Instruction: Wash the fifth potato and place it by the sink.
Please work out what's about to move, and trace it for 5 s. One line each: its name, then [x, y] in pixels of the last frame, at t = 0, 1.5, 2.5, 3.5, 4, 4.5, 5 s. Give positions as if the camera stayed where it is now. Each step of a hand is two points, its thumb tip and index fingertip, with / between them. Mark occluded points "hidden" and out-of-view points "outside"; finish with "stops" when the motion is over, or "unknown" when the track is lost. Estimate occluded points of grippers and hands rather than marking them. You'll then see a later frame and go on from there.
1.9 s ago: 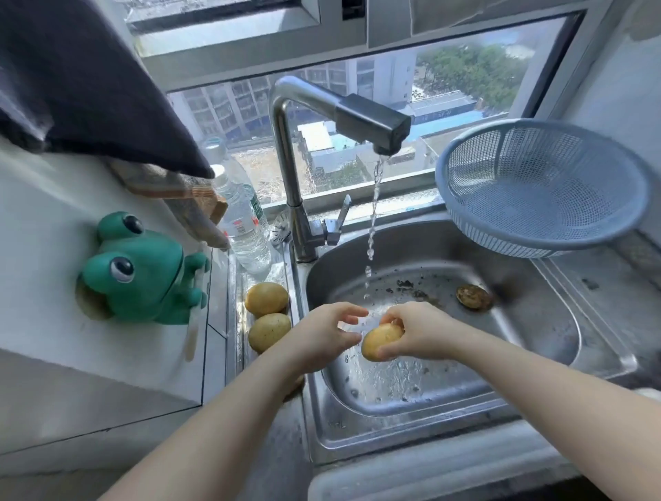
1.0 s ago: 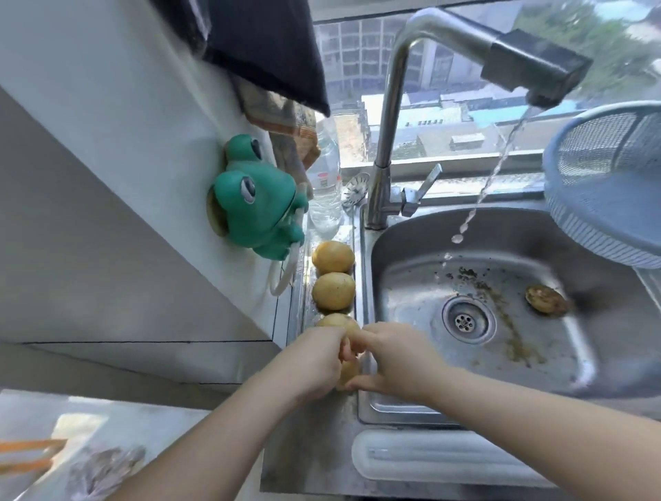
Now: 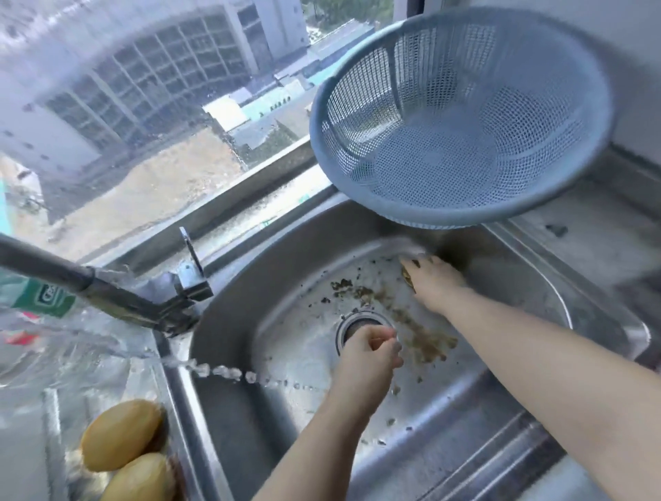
brown-spotted potato: [412, 275] [241, 380] [246, 393] [260, 400] [245, 402] [235, 396] [239, 400]
left hand: [393, 337]/[400, 333] [258, 368]/[276, 387] [222, 363]/[254, 392] [225, 378]/[269, 387] [230, 358]/[250, 397] [225, 376]/[231, 424] [236, 378]/[246, 418]
right hand: [420, 281]/[406, 253] [262, 340]/[226, 356] [230, 375]/[215, 358] [245, 350]/[225, 380] [228, 358]/[214, 370] [196, 409]/[207, 354] [212, 369]/[201, 363]

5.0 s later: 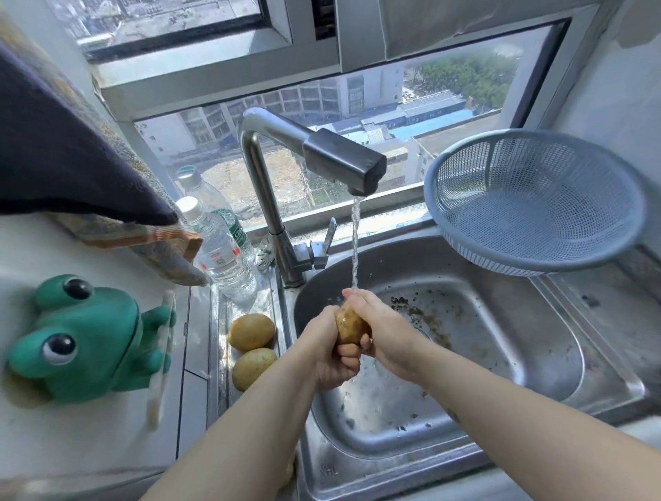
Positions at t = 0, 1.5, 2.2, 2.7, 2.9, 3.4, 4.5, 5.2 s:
brown-spotted potato: [350, 324] [352, 316] [355, 316] [353, 313] [354, 317] [345, 321] [338, 318] [333, 319]
left hand: [349, 313]/[359, 330] [345, 300]/[367, 323] [361, 310]/[361, 299] [342, 311]/[359, 306] [352, 302]/[370, 301] [334, 302]/[349, 311] [338, 293]/[354, 311] [331, 294]/[354, 325]
right hand: [348, 297]/[336, 295] [342, 311]/[344, 295] [366, 296]/[342, 308] [334, 308]/[342, 291] [362, 285]/[347, 294] [335, 315]/[337, 292] [352, 304]/[335, 294] [347, 292]/[330, 297]

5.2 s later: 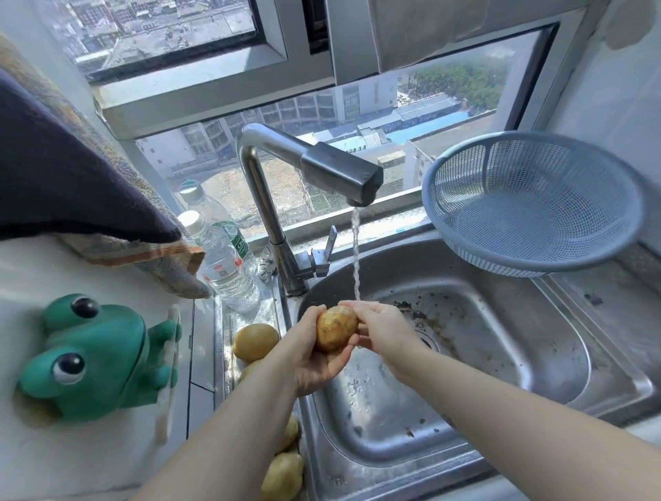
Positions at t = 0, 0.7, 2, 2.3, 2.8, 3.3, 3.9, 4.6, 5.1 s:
brown-spotted potato: [337, 327] [352, 321] [357, 320] [360, 316] [366, 313] [373, 314] [361, 320] [366, 311] [365, 313]
left hand: [334, 302]/[358, 333] [339, 299]/[364, 313] [337, 310]/[369, 323] [375, 306]/[384, 323] [344, 306]/[375, 319] [369, 298]/[380, 305] [339, 300]/[366, 332] [368, 308]/[380, 322] [384, 306]/[375, 296]
right hand: [350, 300]/[333, 305] [364, 298]/[348, 296] [341, 315]/[344, 304] [370, 297]/[353, 301] [351, 319]/[355, 295] [379, 282]/[359, 302] [351, 323]/[343, 299] [369, 278]/[353, 297] [381, 289]/[356, 303]

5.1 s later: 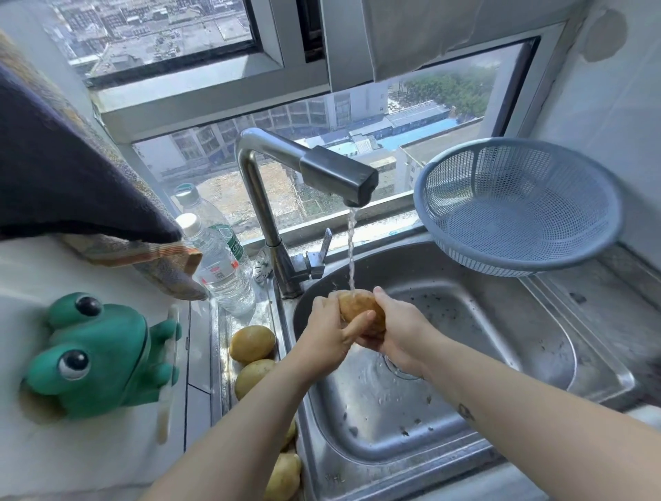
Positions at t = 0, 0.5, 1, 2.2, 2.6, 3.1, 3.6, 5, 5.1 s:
brown-spotted potato: [360, 312] [363, 325] [353, 315] [366, 314] [353, 320] [356, 308] [349, 303] [357, 314] [360, 312]
left hand: [379, 305]/[369, 296] [347, 286]/[359, 291] [364, 299]/[352, 286] [348, 290]/[358, 280] [341, 290]/[356, 298] [374, 306]/[343, 273] [337, 279]/[352, 281] [339, 281]/[356, 288] [340, 278]/[356, 286]
right hand: [375, 289]/[351, 303] [364, 301]/[337, 302] [361, 298]/[332, 303] [372, 297]/[346, 291] [343, 324]/[338, 291] [369, 282]/[343, 300] [345, 297]/[334, 278] [352, 279]/[331, 288] [357, 281]/[332, 288]

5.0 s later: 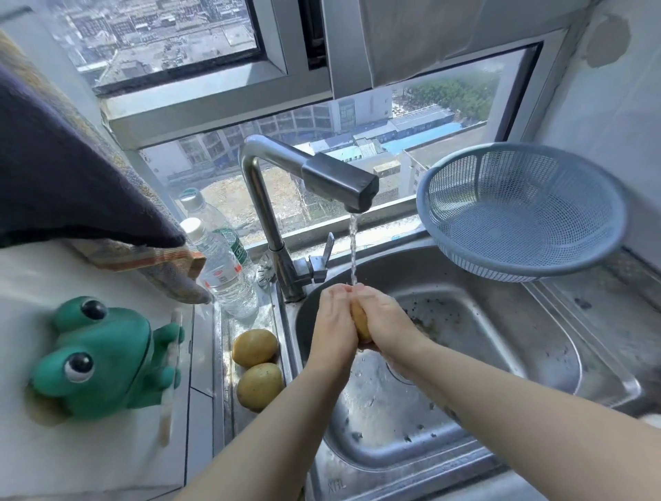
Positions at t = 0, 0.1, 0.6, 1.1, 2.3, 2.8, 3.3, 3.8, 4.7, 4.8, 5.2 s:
brown-spotted potato: [359, 318] [362, 317] [354, 310] [352, 320] [347, 314] [357, 305] [352, 306] [355, 310] [358, 315] [356, 318] [360, 309]
left hand: [341, 285]/[358, 292] [342, 283]/[358, 291] [336, 285]/[358, 289] [327, 292]/[344, 288] [334, 281]/[354, 280] [339, 281]/[363, 289] [371, 297]/[378, 283] [332, 286]/[335, 269] [341, 300]/[366, 298] [340, 301]/[365, 299] [377, 288]/[372, 288]
right hand: [354, 284]/[334, 293] [359, 285]/[334, 292] [341, 318]/[328, 294] [343, 295]/[329, 293] [330, 288]/[331, 291] [336, 305]/[341, 288] [369, 272]/[345, 287] [359, 284]/[342, 275] [375, 278]/[353, 294] [372, 275]/[348, 294] [366, 283]/[352, 278]

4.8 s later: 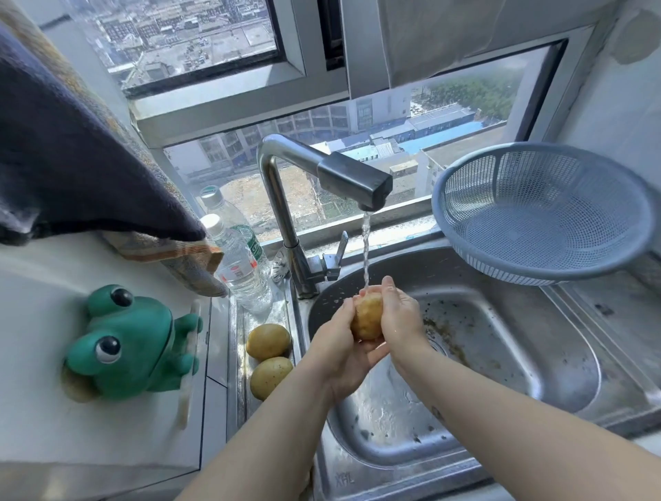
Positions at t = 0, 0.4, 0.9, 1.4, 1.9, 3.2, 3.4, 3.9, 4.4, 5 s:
brown-spotted potato: [368, 315] [372, 307] [367, 304] [356, 306] [361, 309] [337, 293] [336, 297] [329, 294] [328, 302] [333, 306]
left hand: [352, 299]/[377, 297] [389, 287]/[384, 286] [344, 285]/[355, 268] [338, 280]/[352, 272] [335, 288]/[349, 278] [312, 281]/[321, 268] [314, 283]/[323, 270] [305, 281]/[314, 269] [304, 287]/[313, 275] [311, 289]/[319, 277]
right hand: [385, 273]/[360, 292] [379, 281]/[364, 276] [367, 287]/[354, 286] [362, 285]/[344, 287] [368, 285]/[345, 285] [362, 259]/[336, 264] [366, 260]/[340, 265] [357, 295]/[338, 270] [353, 282]/[331, 276] [363, 254]/[331, 260]

